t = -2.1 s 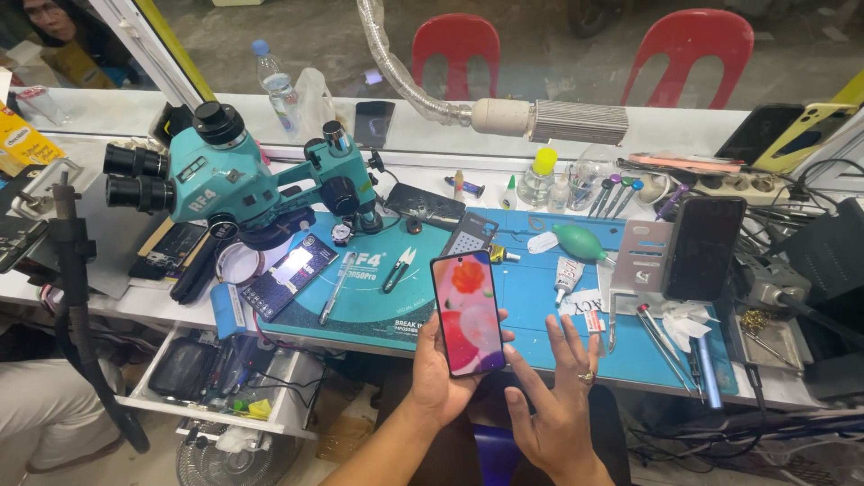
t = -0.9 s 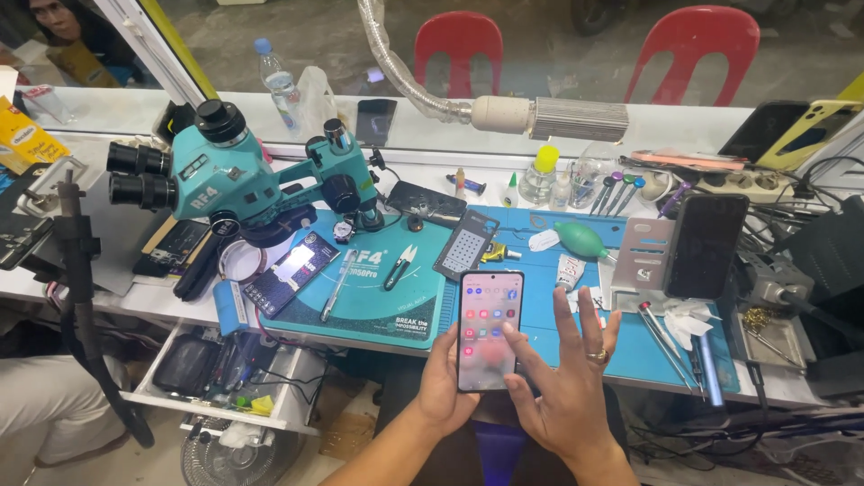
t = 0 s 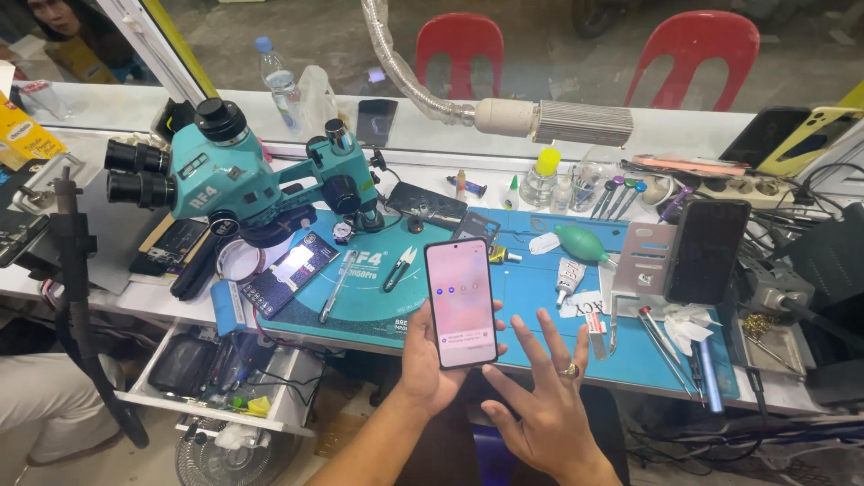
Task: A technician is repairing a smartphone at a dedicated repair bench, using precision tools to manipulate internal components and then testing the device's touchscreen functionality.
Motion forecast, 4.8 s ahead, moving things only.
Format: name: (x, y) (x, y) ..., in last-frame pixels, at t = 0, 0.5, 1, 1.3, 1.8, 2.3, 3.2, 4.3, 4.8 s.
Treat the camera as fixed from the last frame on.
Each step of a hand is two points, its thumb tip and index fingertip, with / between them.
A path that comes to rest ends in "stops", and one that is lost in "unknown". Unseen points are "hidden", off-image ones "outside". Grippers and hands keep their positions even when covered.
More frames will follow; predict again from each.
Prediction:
smartphone with lit pink screen: (462, 304) (466, 307) (467, 307) (478, 313) (488, 320) (491, 320) (499, 327) (469, 310) (479, 314)
left hand: (432, 300)/(483, 286) (434, 303)/(484, 286) (435, 302)/(487, 290) (444, 306)/(498, 296) (455, 312)/(505, 303) (459, 312)/(510, 300) (466, 318)/(515, 314) (435, 305)/(488, 289) (446, 307)/(499, 293)
right hand: (483, 400)/(482, 372) (482, 399)/(477, 359) (475, 410)/(467, 371) (499, 384)/(492, 340) (480, 413)/(476, 378) (490, 400)/(485, 355) (483, 403)/(476, 351) (528, 396)/(551, 393) (529, 397)/(553, 395)

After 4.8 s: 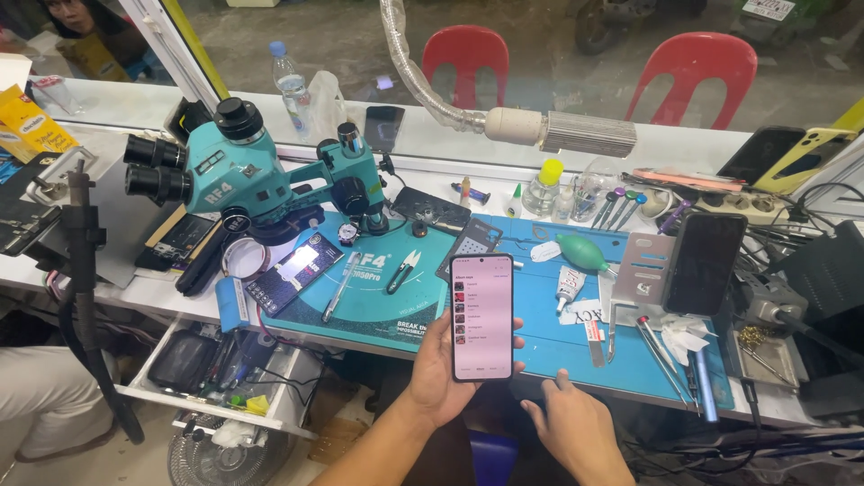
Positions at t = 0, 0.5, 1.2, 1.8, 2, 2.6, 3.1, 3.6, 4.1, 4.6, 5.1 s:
smartphone with lit pink screen: (482, 317) (494, 328) (508, 344) (491, 329) (476, 316) (490, 324) (479, 314) (478, 315) (483, 316) (489, 321) (494, 325)
left hand: (450, 308)/(502, 297) (462, 316)/(514, 308) (474, 330)/(517, 324) (459, 316)/(512, 310) (446, 306)/(497, 298) (456, 313)/(508, 302) (448, 306)/(499, 295) (448, 305)/(500, 295) (452, 308)/(508, 303) (458, 311)/(510, 301) (464, 313)/(515, 305)
right hand: (526, 403)/(549, 402) (556, 371)/(557, 344) (515, 371)/(522, 327) (515, 388)/(524, 335) (505, 408)/(503, 367) (496, 403)/(502, 348) (501, 421)/(502, 381) (497, 418)/(499, 371) (483, 413)/(494, 367) (500, 392)/(503, 366) (493, 394)/(507, 351)

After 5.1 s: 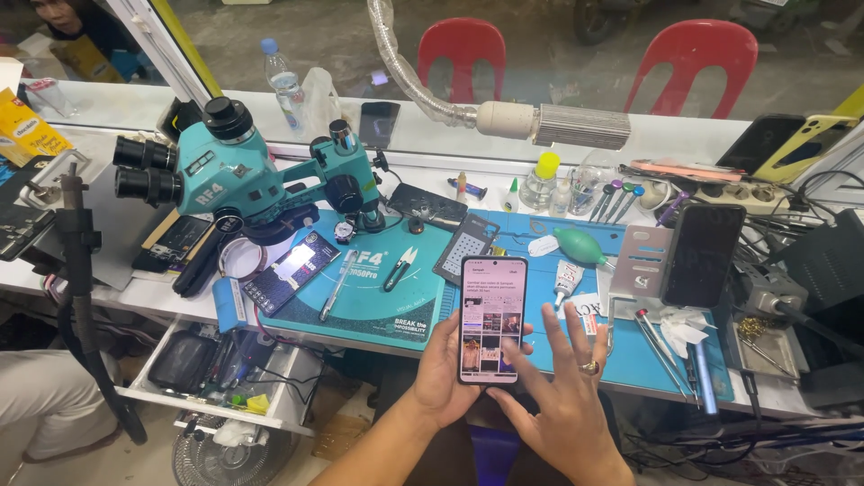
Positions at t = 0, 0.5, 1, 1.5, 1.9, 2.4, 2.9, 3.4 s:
right hand: (491, 390)/(504, 347) (485, 399)/(501, 344) (498, 395)/(528, 324) (501, 380)/(528, 313) (501, 380)/(528, 312) (488, 408)/(498, 351) (487, 415)/(496, 354) (486, 417)/(493, 357)

